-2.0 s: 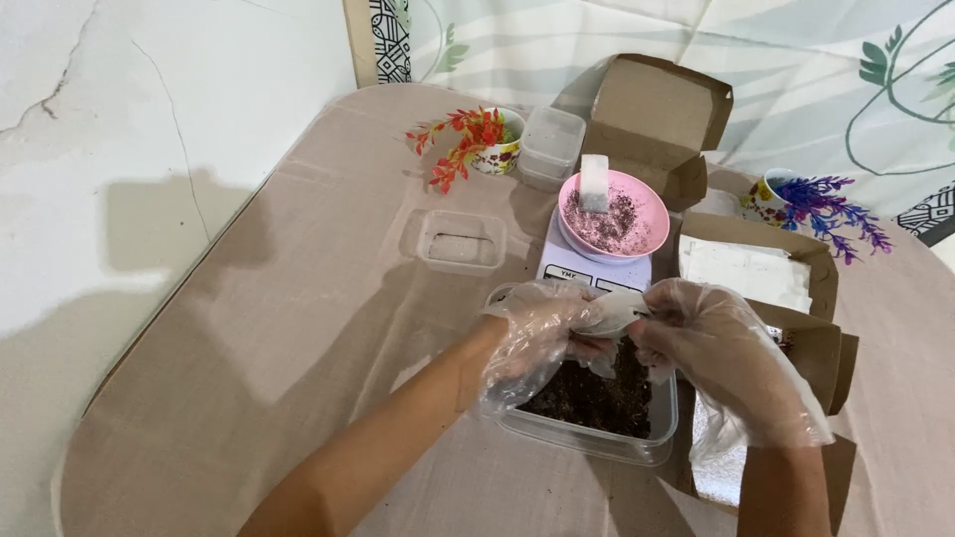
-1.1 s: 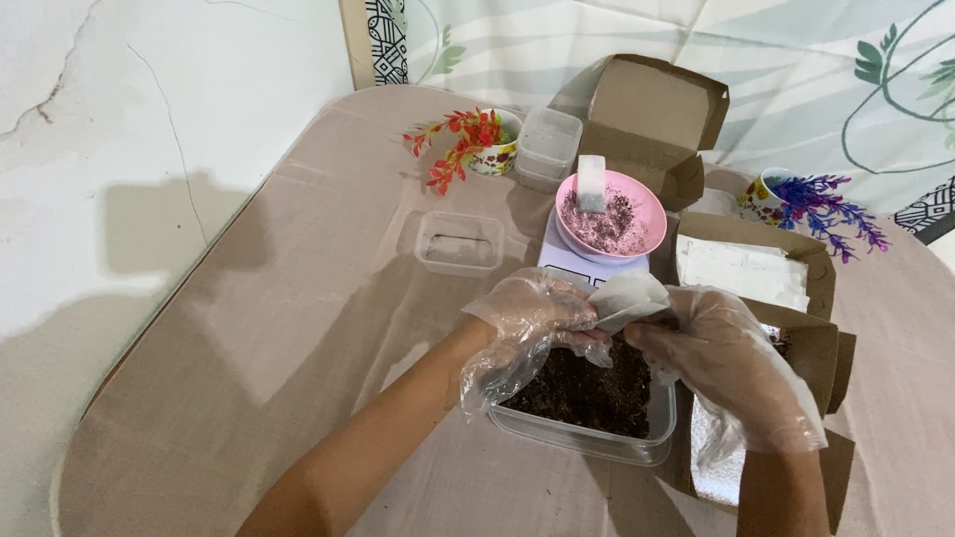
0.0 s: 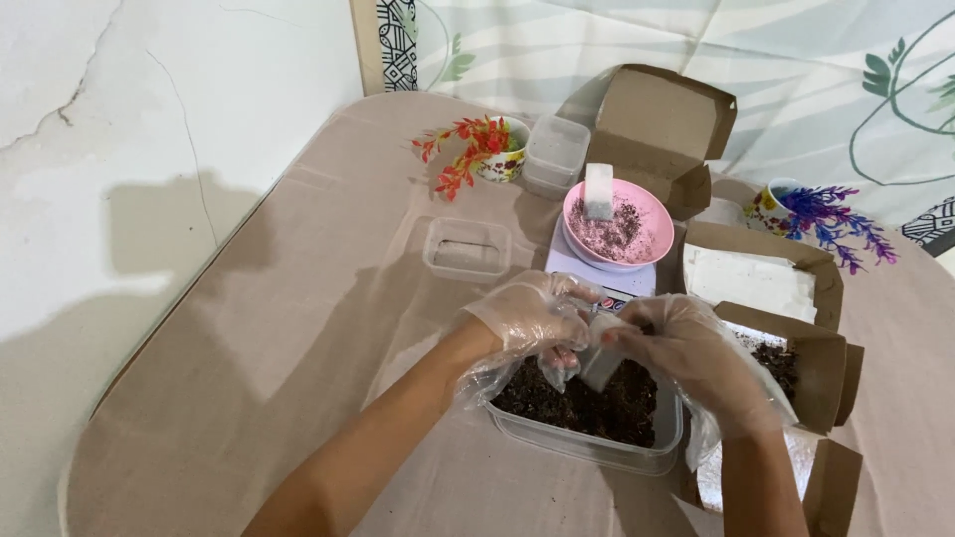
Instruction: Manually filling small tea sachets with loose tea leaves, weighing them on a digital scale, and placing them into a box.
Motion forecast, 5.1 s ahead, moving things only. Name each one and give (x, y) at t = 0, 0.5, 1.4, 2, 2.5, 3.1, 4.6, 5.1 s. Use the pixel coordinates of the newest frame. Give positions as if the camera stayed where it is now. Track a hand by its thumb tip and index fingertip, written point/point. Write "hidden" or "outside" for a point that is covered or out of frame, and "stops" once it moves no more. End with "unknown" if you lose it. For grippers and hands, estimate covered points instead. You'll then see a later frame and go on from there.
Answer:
white filled tea sachet: (603, 349) (609, 329) (614, 303) (629, 302) (624, 301) (618, 301) (638, 291) (643, 319)
left hand: (599, 346)/(594, 309) (603, 317)/(599, 316) (601, 314)/(589, 303) (615, 311)/(596, 299) (606, 308)/(596, 301) (609, 316)/(608, 312) (633, 336)/(635, 323) (624, 340)/(613, 345)
right hand: (616, 335)/(608, 349) (612, 333)/(605, 346) (608, 321)/(605, 333) (627, 318)/(627, 322) (657, 321)/(658, 335) (633, 326)/(629, 320) (631, 313)/(632, 306) (641, 317)/(632, 307)

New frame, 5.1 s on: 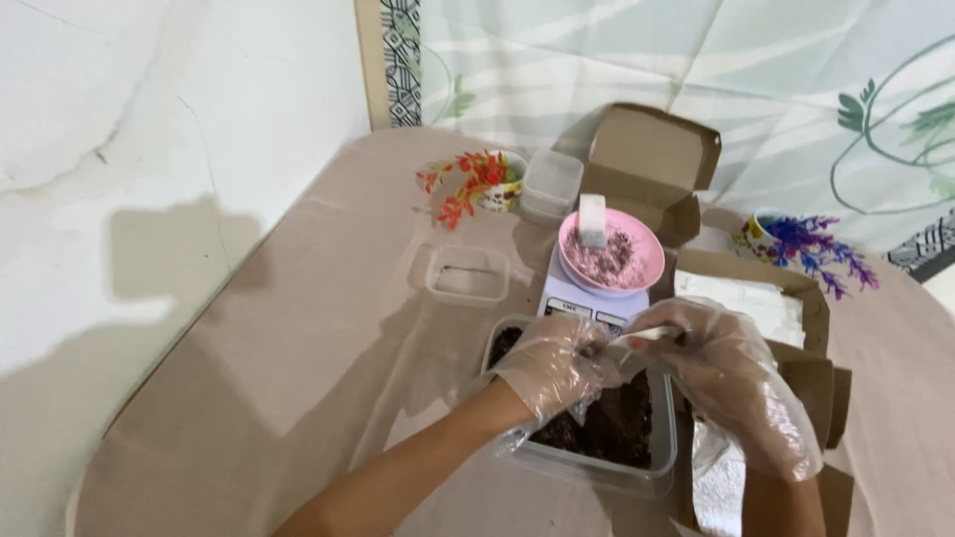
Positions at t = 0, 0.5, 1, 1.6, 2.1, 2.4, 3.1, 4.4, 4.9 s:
white filled tea sachet: (633, 343) (626, 237) (623, 227) stops
white filled tea sachet: (591, 219) (591, 219) (591, 219) (592, 212) (607, 234) (581, 265) (606, 289) (601, 285) (610, 293)
left hand: (618, 364)/(608, 369) (583, 338)/(582, 334) (583, 343)/(584, 331) (582, 329)/(554, 324) (593, 307)/(570, 254) (592, 309)/(556, 254) (607, 308)/(608, 297) (597, 291)/(600, 297) (571, 288)/(587, 281)
right hand: (632, 342)/(624, 332) (664, 233)/(628, 230) (654, 192)/(642, 192) (609, 193)/(597, 206) (637, 225)/(631, 236) (610, 270)/(608, 276) (611, 301)/(611, 299) (604, 293)/(603, 288) (613, 291)/(611, 308)

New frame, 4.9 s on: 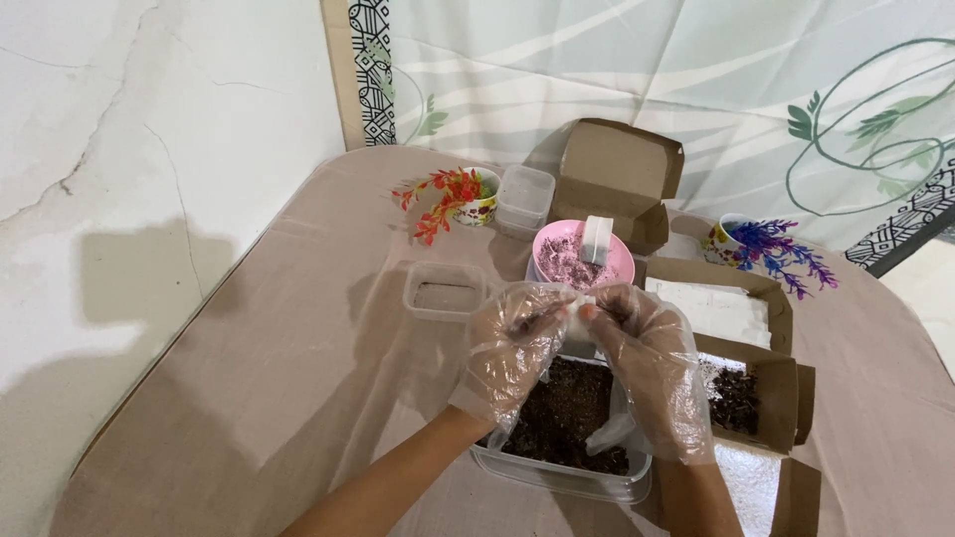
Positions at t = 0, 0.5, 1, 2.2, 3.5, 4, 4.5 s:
white filled tea sachet: (579, 306) (578, 303) (566, 312) (570, 326) (641, 344) (635, 339) (653, 331)
left hand: (544, 302)/(559, 294) (572, 309)/(572, 306) (559, 300)/(560, 276) (556, 324)/(561, 329) (513, 273)/(526, 279) (556, 323)/(565, 326) (500, 280)/(502, 304)
right hand: (583, 304)/(581, 320) (585, 311)/(589, 310) (573, 321)/(570, 297) (583, 318)/(591, 335) (634, 344)/(615, 327) (646, 331)/(615, 309) (664, 323)/(646, 323)

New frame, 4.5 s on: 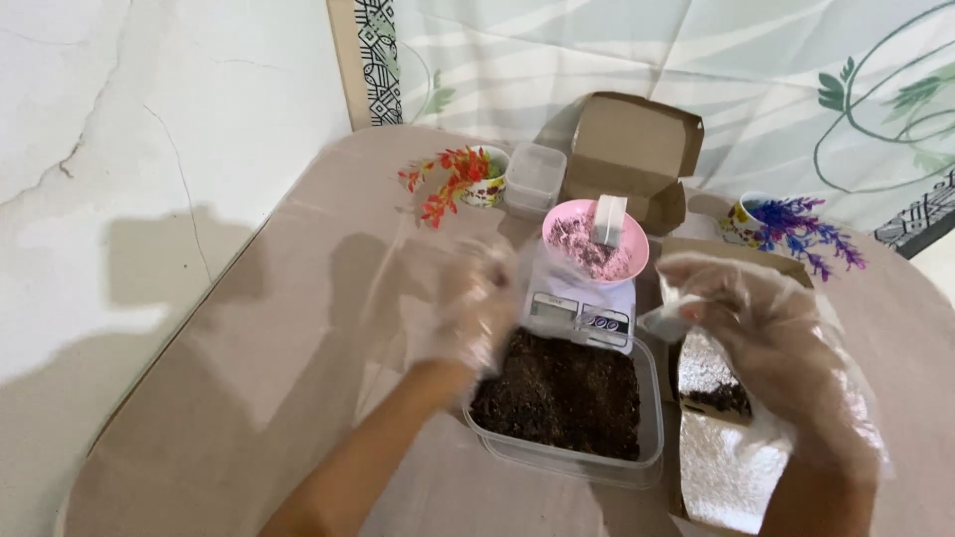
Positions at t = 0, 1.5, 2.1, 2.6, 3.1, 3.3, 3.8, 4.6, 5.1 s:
white filled tea sachet: (667, 318) hidden hidden hidden (445, 243) stops
left hand: (509, 265)/(511, 290) (445, 241)/(440, 233) (442, 238)/(446, 235) (457, 220)/(466, 223) (559, 266)/(572, 255) (563, 270)/(575, 252) (595, 270)/(567, 267) (577, 294)/(566, 281) (584, 274)/(570, 266)
right hand: (679, 309)/(660, 309) (446, 225)/(453, 234) (466, 215)/(476, 232) (590, 357)/(566, 346) (596, 373)/(569, 356) (606, 380)/(585, 368) (580, 373)/(575, 361) (599, 367)/(583, 362) (577, 395)/(573, 365)

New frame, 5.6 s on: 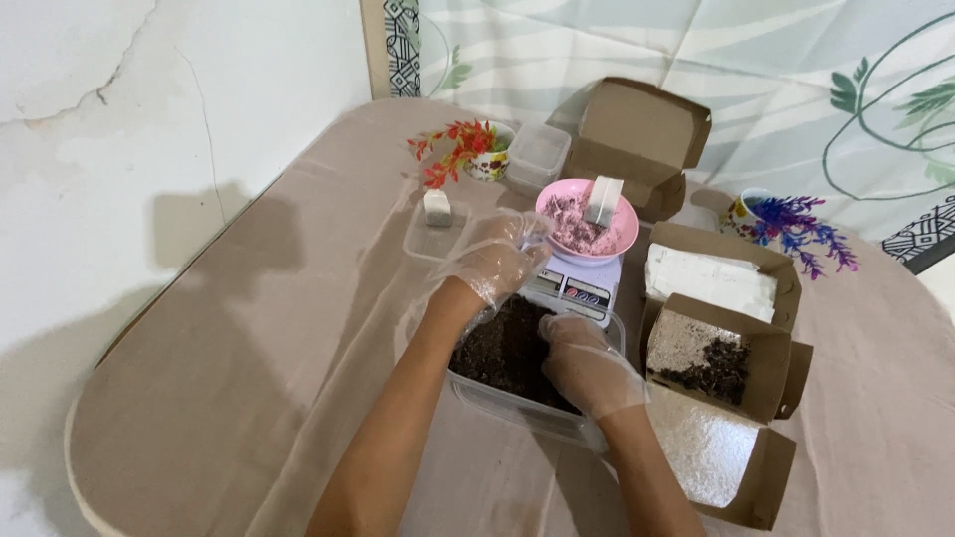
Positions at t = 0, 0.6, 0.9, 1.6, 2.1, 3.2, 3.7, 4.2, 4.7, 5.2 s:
left hand: (550, 251)/(545, 243) (556, 247)/(543, 246) (553, 248)/(535, 251) (557, 249)/(530, 245) (540, 255)/(529, 254) (506, 255)/(497, 263) (489, 271)/(489, 276) (516, 285)/(516, 283) (518, 285)/(511, 278) (518, 284)/(511, 277)
right hand: (554, 347)/(548, 350) (553, 353)/(543, 342) (547, 356)/(543, 347) (553, 354)/(546, 348) (556, 363)/(547, 347) (530, 339)/(526, 306) (578, 345)/(558, 340) (534, 324)/(509, 312) (549, 341)/(531, 331) (559, 336)/(537, 340)

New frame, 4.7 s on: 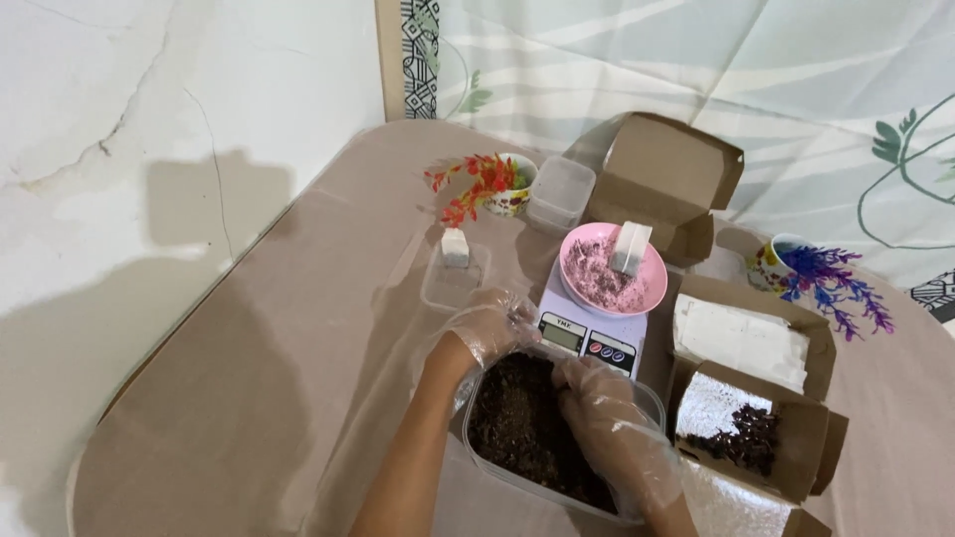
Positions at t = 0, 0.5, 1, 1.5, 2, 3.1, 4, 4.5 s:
left hand: (538, 335)/(531, 325) (538, 333)/(530, 321) (538, 334)/(531, 321) (542, 315)/(546, 309) (564, 324)/(578, 331) (532, 329)/(536, 337) stops
right hand: (572, 401)/(552, 389) (582, 395)/(558, 395) (554, 397)/(538, 379) (577, 397)/(576, 402) (608, 401)/(581, 396) (610, 401)/(599, 401) (675, 409)/(664, 432) (611, 420)/(588, 419)

